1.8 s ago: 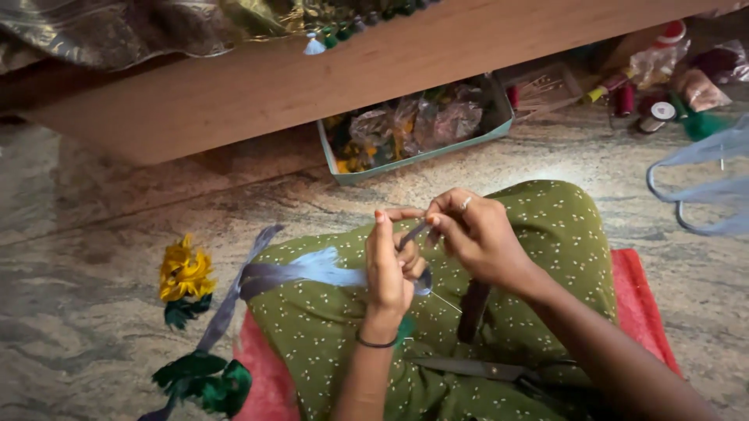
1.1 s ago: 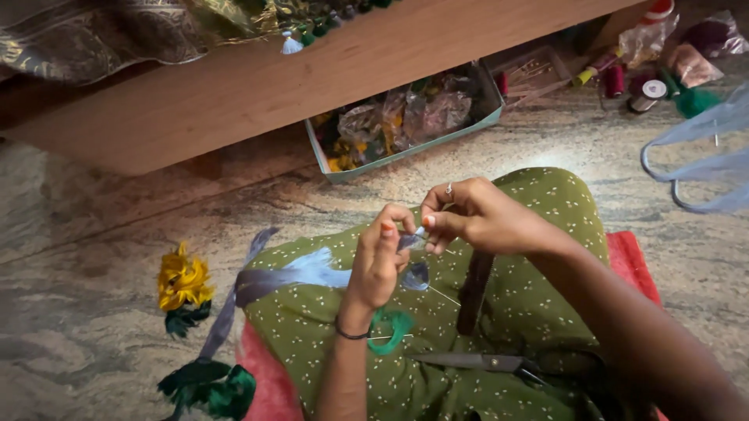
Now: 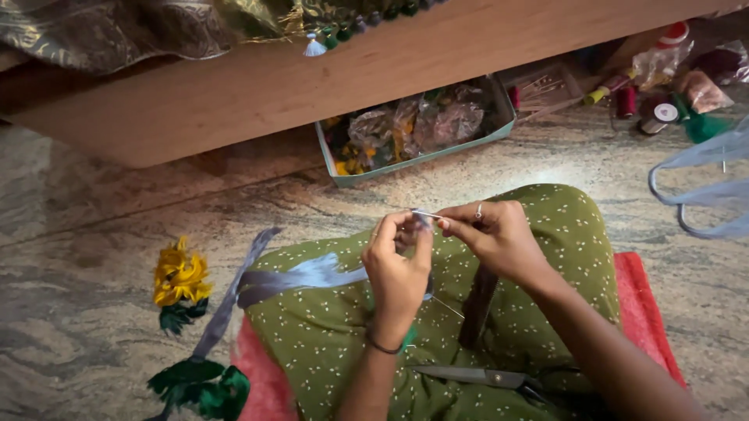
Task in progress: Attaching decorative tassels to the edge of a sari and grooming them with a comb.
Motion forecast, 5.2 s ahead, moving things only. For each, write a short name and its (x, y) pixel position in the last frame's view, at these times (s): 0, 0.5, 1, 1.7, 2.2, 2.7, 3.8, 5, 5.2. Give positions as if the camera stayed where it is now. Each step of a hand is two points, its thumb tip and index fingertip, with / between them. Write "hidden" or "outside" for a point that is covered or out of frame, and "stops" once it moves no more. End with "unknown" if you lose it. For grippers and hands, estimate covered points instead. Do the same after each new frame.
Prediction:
light blue thread bundle with needle: (318, 274) (314, 275) (316, 275) (318, 269) (358, 216) (412, 193) (501, 150) (477, 169) (457, 159)
left hand: (422, 222)/(413, 218) (407, 224)/(412, 225) (401, 243)/(403, 241) (402, 235)/(401, 232) (423, 300)/(421, 306) (382, 268)/(377, 265) (458, 118)/(447, 106) (464, 117)/(471, 105) (447, 113)/(455, 105)
right hand: (446, 225)/(442, 213) (434, 232)/(432, 221) (433, 224)/(427, 210) (421, 238)/(426, 223) (422, 172)/(430, 171) (457, 85)/(467, 99) (485, 110)/(500, 101) (497, 99)/(518, 92) (547, 80)/(561, 81)

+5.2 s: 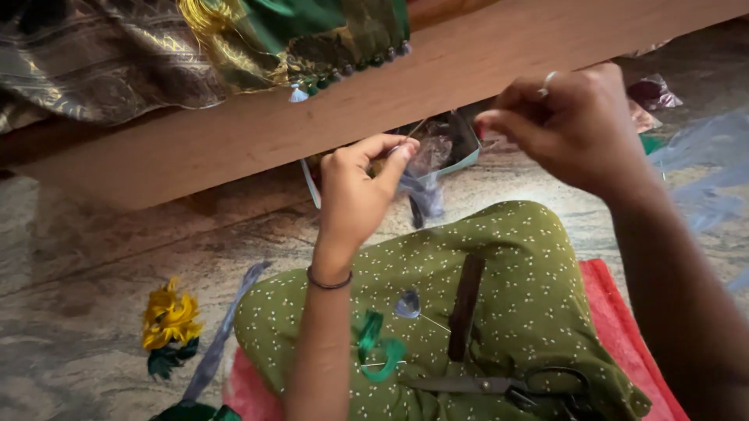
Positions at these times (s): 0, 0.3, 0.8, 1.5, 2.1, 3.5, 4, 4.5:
light blue thread bundle with needle: (419, 189) (406, 197) (512, 176) (551, 229) (523, 247) (507, 252) (498, 245) (497, 245)
brown comb: (465, 308) (465, 308) (491, 307) (626, 207) hidden (548, 217) (527, 212) (536, 229)
left hand: (406, 151)/(413, 144) (383, 138)/(400, 133) (518, 106)/(532, 92) (501, 235)/(508, 238) (466, 280)/(478, 283) (459, 268)/(471, 266) (457, 258)/(466, 251) (451, 252)/(460, 246)
right hand: (485, 121)/(497, 121) (476, 219)/(468, 203) (485, 324)/(491, 318) (597, 237)/(589, 241) (521, 282)/(518, 270) (541, 248)/(538, 245) (534, 238)/(535, 222) (539, 248)/(529, 212)

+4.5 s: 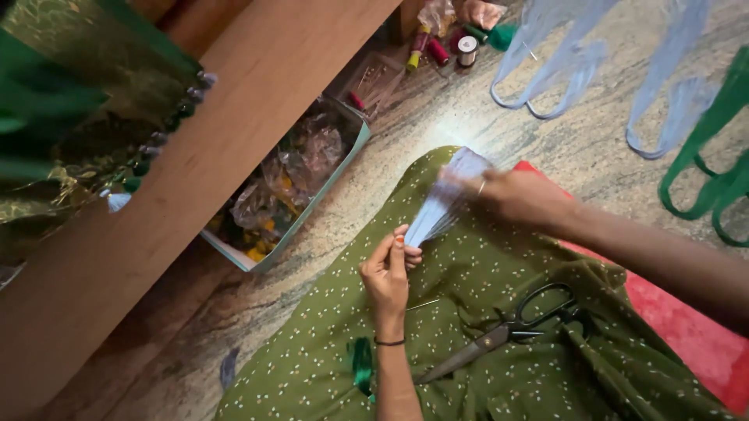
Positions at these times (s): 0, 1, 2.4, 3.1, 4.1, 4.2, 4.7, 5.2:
brown comb: (459, 182) (462, 175) (451, 191) (490, 132) (479, 149) (485, 128) (448, 188) (468, 159)
left hand: (398, 239)/(404, 226) (403, 240)/(405, 226) (392, 248)/(393, 235) (385, 251)/(385, 237) (391, 251)/(392, 239) (392, 252)/(392, 241) (396, 257)/(392, 250) (391, 256)/(389, 251)
right hand: (478, 186)/(449, 157) (487, 177)/(460, 141) (475, 184)/(440, 156) (503, 166)/(478, 133) (503, 168)/(472, 137) (496, 168)/(463, 139) (491, 174)/(448, 157) (493, 169)/(460, 144)

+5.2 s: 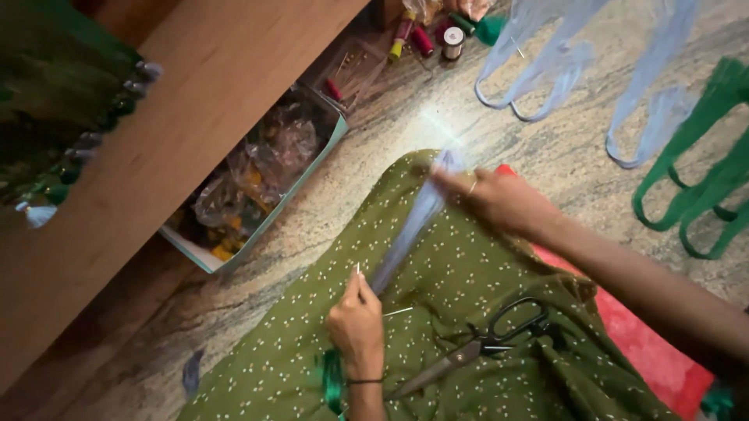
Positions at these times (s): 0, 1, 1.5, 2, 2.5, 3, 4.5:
light blue thread bundle with needle: (414, 222) (401, 226) (400, 224) (399, 221) (399, 226) (405, 222) (399, 226)
brown comb: (445, 179) (422, 190) (433, 185) (413, 198) (401, 216) (445, 142) (427, 204)
left hand: (362, 277)/(361, 271) (341, 283)/(339, 278) (347, 281)/(345, 278) (348, 281)/(343, 269) (349, 281)/(346, 272) stops
right hand: (470, 190)/(437, 163) (473, 186)/(435, 165) (450, 190)/(416, 153) (450, 208)/(404, 204) (435, 220)/(428, 215) (458, 181)/(457, 173) (458, 194)/(456, 189)

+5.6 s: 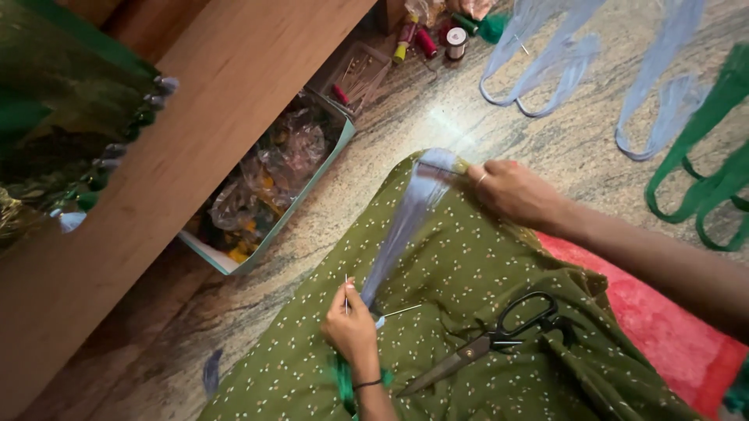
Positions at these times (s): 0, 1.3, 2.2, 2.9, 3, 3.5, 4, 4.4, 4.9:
brown comb: (449, 173) (452, 156) (461, 140) (415, 216) (436, 181) (442, 142) (464, 155) (452, 177) (436, 205)
right hand: (474, 176)/(483, 174) (474, 167)/(477, 159) (479, 157)/(485, 155) (463, 212)/(433, 202) (480, 187)/(453, 171) (466, 164)/(461, 149) (487, 164)/(469, 159) (447, 227)/(428, 213) (452, 228)/(437, 212)

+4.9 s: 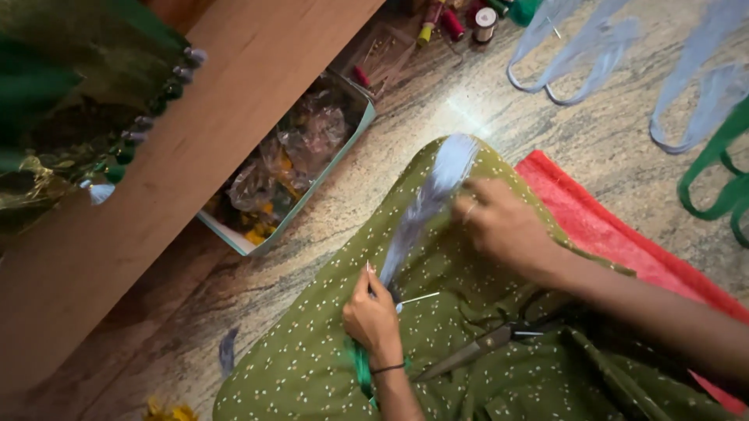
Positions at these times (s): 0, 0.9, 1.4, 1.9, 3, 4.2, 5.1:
light blue thread bundle with needle: (421, 208) (421, 211) (422, 212) (428, 209) (422, 205) (429, 209) (376, 211)
brown comb: (454, 199) (476, 175) (466, 164) (489, 128) (446, 188) (461, 177) (383, 350)
left hand: (369, 270)/(367, 266) (370, 266)/(371, 259) (372, 266)/(373, 259) (367, 270)/(365, 262) (363, 267)/(361, 265) (364, 268)/(361, 267) (288, 288)/(295, 274)
right hand: (469, 223)/(455, 205) (510, 182)/(506, 167) (502, 178)/(490, 156) (502, 165)/(501, 158) (483, 202)/(463, 179) (506, 179)/(494, 166) (320, 266)/(323, 256)

